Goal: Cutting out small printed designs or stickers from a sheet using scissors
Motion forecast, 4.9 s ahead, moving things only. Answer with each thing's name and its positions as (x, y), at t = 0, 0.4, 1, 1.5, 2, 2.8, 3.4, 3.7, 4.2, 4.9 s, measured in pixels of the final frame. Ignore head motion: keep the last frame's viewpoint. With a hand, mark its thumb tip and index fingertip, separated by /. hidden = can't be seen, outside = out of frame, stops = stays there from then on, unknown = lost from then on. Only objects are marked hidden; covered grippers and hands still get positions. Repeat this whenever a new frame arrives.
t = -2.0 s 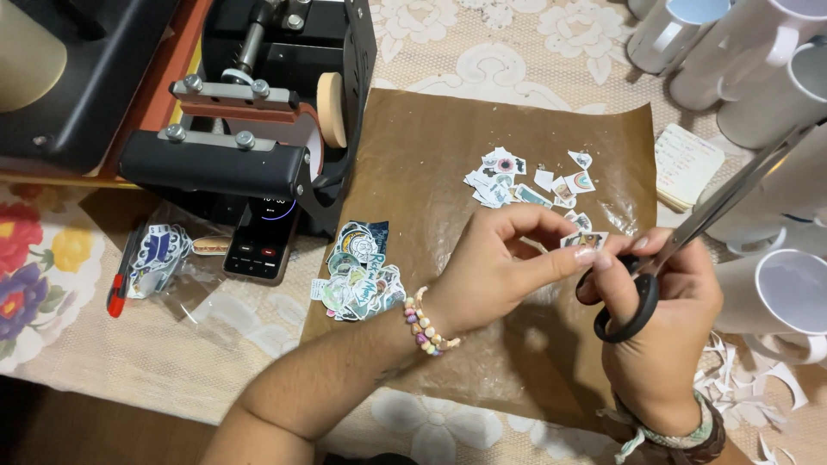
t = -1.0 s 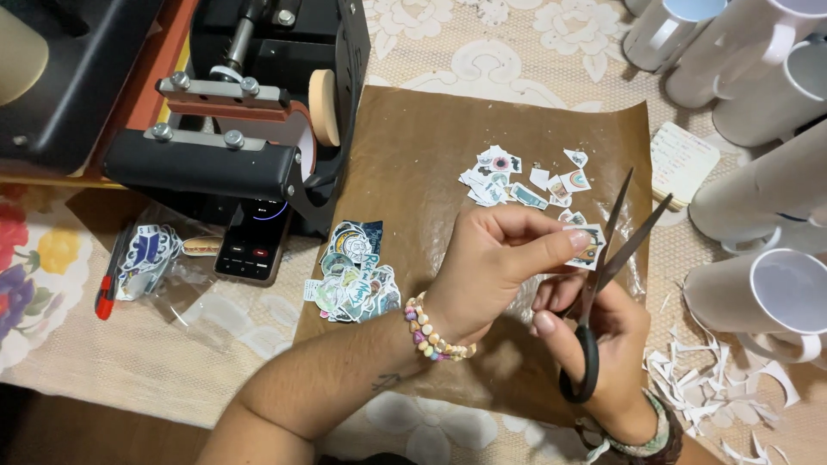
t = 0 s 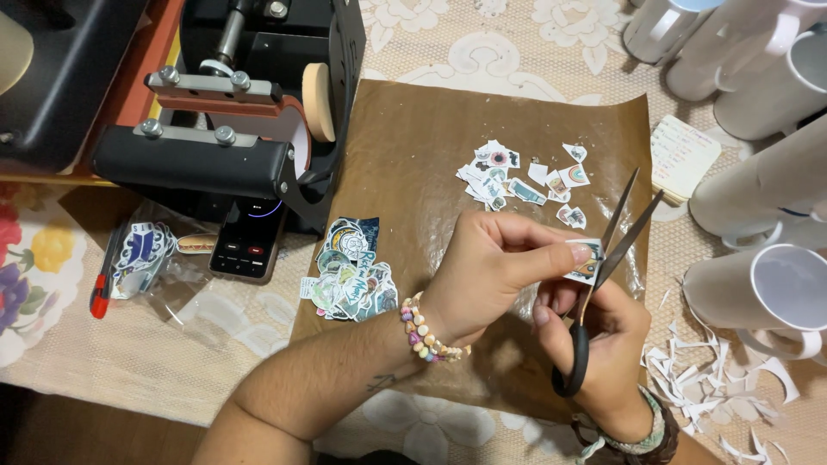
black-handled scissors: (589, 287) (591, 286) (594, 291) (597, 303) (595, 302) (611, 296) (603, 293) (603, 292) (600, 307) (593, 316)
small printed sticker with yellow design: (583, 261) (582, 261) (582, 265) (578, 276) (576, 280) (592, 264) (588, 263) (589, 266) (582, 274) (573, 283)
left hand: (586, 256)/(591, 255) (585, 256)/(591, 254) (583, 260)/(586, 255) (580, 270)/(575, 266) (578, 272)/(574, 271) (598, 280)/(602, 275) (588, 268)/(589, 276) (585, 271)/(582, 272) (577, 279)/(577, 268) (569, 288)/(566, 277)
right hand: (538, 304)/(555, 316) (538, 305)/(556, 315) (545, 316)/(568, 331) (552, 340)/(578, 348) (551, 340)/(579, 348) (563, 326)/(593, 343) (553, 319)/(579, 332) (554, 319)/(580, 331) (561, 343)/(586, 350) (556, 353)/(581, 362)

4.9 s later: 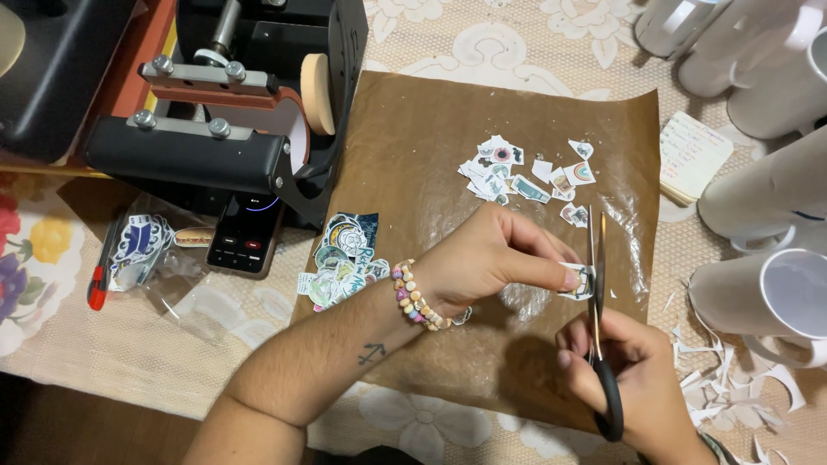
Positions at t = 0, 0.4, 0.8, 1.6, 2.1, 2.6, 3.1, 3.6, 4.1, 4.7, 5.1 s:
black-handled scissors: (597, 315) (597, 315) (598, 315) (611, 294) (608, 296) (604, 305) (604, 310) (613, 313) (606, 303) stops
small printed sticker with yellow design: (578, 282) (580, 289) (581, 295) (599, 262) (594, 268) (588, 275) (585, 281) (595, 280) stops
left hand: (574, 287)/(570, 276) (576, 293)/(574, 285) (576, 295)/(573, 288) (600, 271)/(598, 289) (598, 276)/(596, 287) (585, 284)/(583, 274) (581, 288)/(580, 278) (591, 285)/(596, 273) (587, 274)/(588, 264) (586, 275)/(584, 267) (588, 278)/(587, 273)
right hand: (558, 353)/(584, 361) (558, 349)/(583, 356) (558, 350)/(584, 357) (558, 315)/(587, 333) (563, 325)/(588, 337) (561, 340)/(589, 349) (561, 345)/(591, 355) (571, 349)/(601, 360) (563, 335)/(589, 347) stops

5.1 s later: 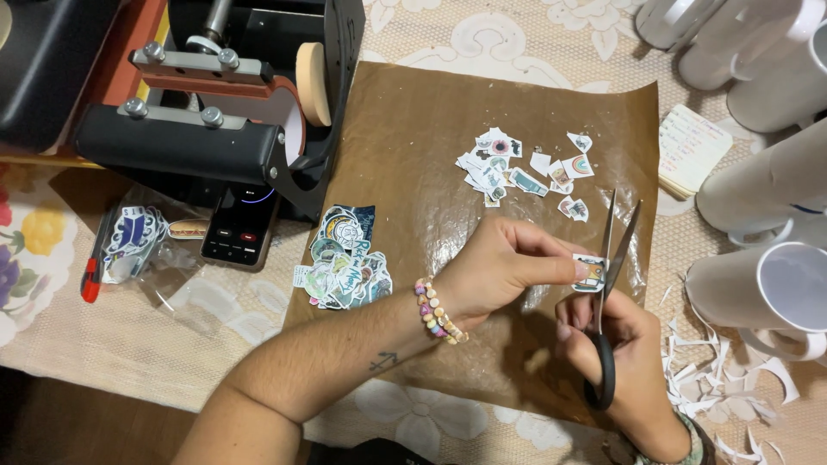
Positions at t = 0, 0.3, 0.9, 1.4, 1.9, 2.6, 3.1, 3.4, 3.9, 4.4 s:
right hand: (559, 326)/(585, 335) (560, 326)/(587, 339) (564, 331)/(591, 343) (563, 336)/(589, 347) (560, 346)/(585, 356) (555, 339)/(580, 352) (553, 332)/(578, 344) (551, 330)/(576, 343) (556, 328)/(580, 340) (559, 338)/(585, 351)

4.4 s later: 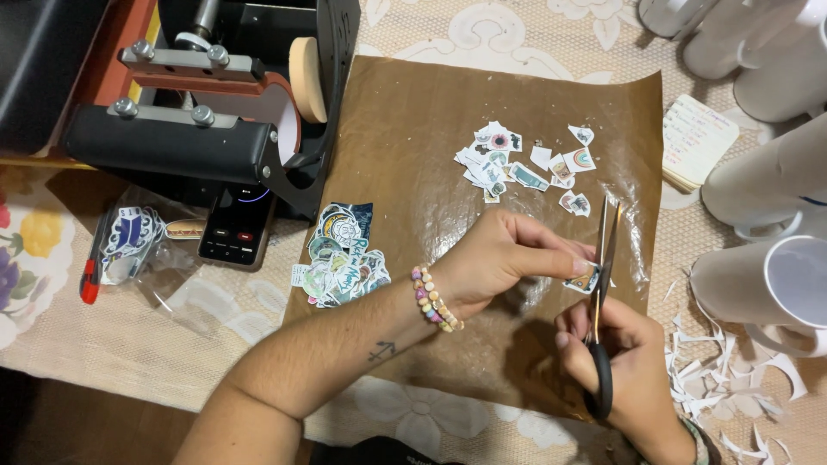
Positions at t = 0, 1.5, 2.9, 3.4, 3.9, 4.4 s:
black-handled scissors: (598, 302) (605, 297) (626, 284) (563, 294) (562, 291) (601, 311)
small printed sticker with yellow design: (584, 276) (593, 261) (553, 253) (505, 295) (517, 282) (489, 307)
left hand: (582, 272)/(585, 262) (588, 267)/(587, 258) (553, 259)/(546, 260) (505, 296)/(500, 295) (514, 284)/(513, 283) (491, 308)/(483, 303)
right hand: (558, 335)/(585, 348) (560, 325)/(586, 339) (565, 302)/(596, 300) (516, 322)/(545, 322) (512, 321)/(545, 321) (594, 353)/(596, 346)

